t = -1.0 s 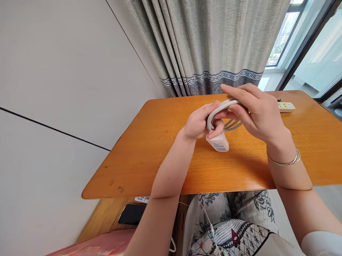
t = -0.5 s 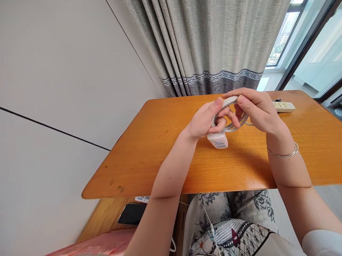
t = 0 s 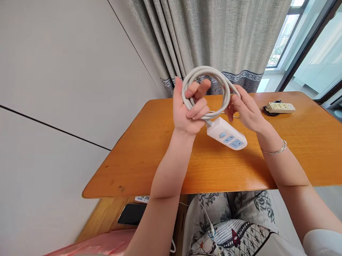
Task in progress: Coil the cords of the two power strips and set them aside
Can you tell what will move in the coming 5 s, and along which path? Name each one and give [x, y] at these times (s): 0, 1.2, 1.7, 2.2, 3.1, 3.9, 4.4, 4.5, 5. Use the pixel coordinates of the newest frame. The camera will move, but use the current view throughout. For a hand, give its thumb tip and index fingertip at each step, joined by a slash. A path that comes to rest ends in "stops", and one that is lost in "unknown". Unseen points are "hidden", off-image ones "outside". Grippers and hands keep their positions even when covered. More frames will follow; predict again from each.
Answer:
white and blue power strip with grey cord: [227, 134] [187, 97] [222, 140] [222, 138] [220, 130] [197, 87] [187, 109] [185, 108] [218, 135]
left hand: [170, 74]/[193, 89] [163, 73]/[181, 85] [212, 84]/[223, 109] [194, 79]/[210, 99] [173, 75]/[187, 91] [190, 90]/[204, 98] [204, 87]/[201, 96] [201, 87]/[198, 96] [231, 97]/[233, 111]
right hand: [230, 95]/[217, 87] [206, 144]/[197, 139] [234, 93]/[221, 83] [231, 97]/[219, 92] [221, 100]/[215, 92] [204, 139]/[212, 132] [215, 131]/[204, 117] [228, 134]/[209, 115] [246, 87]/[251, 93]

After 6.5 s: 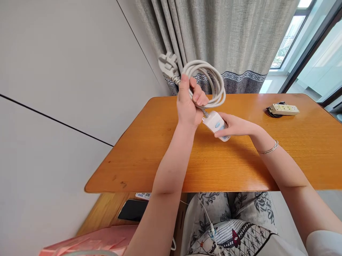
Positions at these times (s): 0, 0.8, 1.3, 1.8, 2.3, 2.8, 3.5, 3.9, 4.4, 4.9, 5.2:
white and blue power strip with grey cord: [216, 125] [232, 104] [229, 102] [234, 95] [229, 101] [229, 104] [225, 108] [225, 107] [227, 106] stops
left hand: [177, 66]/[192, 87] [219, 93]/[220, 107] [217, 88]/[222, 100] [229, 110]/[222, 94] [216, 95]/[214, 84] [219, 103]/[223, 92] [206, 100]/[216, 88] [205, 99]/[214, 85] [206, 98]/[217, 88] [219, 99]/[218, 91] [220, 97]/[219, 90]

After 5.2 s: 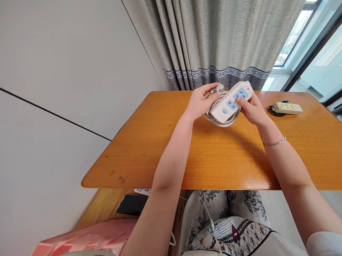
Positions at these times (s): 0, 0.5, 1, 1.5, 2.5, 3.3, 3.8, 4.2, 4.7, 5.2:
white and blue power strip with grey cord: [231, 102] [232, 102] [232, 102] [233, 101] [266, 135] [241, 141] [242, 142] [240, 144] stops
left hand: [224, 93]/[223, 85] [219, 84]/[221, 83] [220, 84]/[221, 79] [222, 91]/[222, 90] [243, 124]/[243, 120] [226, 135]/[231, 124] [227, 136]/[232, 127] [230, 138]/[231, 130] [230, 138]/[229, 133] [230, 138]/[229, 133]
right hand: [236, 99]/[234, 91] [237, 100]/[234, 90] [238, 94]/[233, 91] [236, 94]/[233, 94] [272, 132]/[272, 128] [244, 136]/[244, 128] [246, 136]/[244, 130] [244, 138]/[241, 131] stops

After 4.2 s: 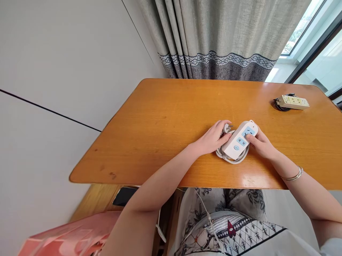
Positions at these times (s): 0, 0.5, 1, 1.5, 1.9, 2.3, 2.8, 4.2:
white and blue power strip with grey cord: [240, 141] [240, 141] [240, 141] [241, 140] [246, 134] [253, 136] [247, 138] [244, 140]
left hand: [231, 134]/[232, 125] [230, 134]/[229, 128] [230, 134]/[229, 128] [232, 133]/[232, 124] [227, 126]/[222, 116] [234, 135]/[232, 121] [232, 139]/[235, 124] [231, 134]/[234, 122]
right hand: [245, 134]/[243, 127] [245, 136]/[242, 128] [245, 135]/[242, 128] [245, 132]/[240, 130] [251, 126]/[248, 126] [258, 130]/[254, 129] [253, 133]/[250, 130] [249, 136]/[244, 132]

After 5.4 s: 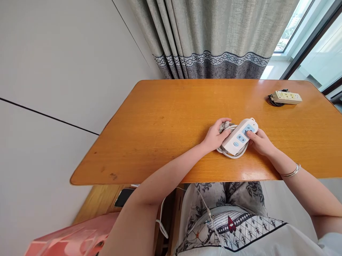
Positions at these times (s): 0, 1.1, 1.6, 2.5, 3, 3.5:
white and blue power strip with grey cord: [240, 137] [241, 140] [243, 139] [242, 134] [246, 132] [306, 127]
right hand: [245, 132]/[240, 133] [245, 133]/[240, 135] [247, 132]/[241, 135] [246, 127]/[242, 128] [251, 124]/[246, 125] [314, 126]/[311, 123]

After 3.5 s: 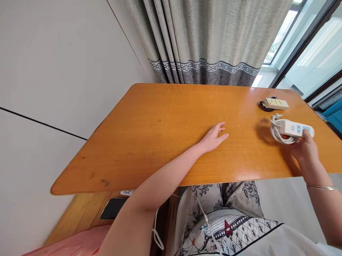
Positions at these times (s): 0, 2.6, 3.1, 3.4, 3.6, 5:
white and blue power strip with grey cord: [294, 129] [302, 133] stops
left hand: [228, 135]/[226, 124] [224, 144]/[228, 139] stops

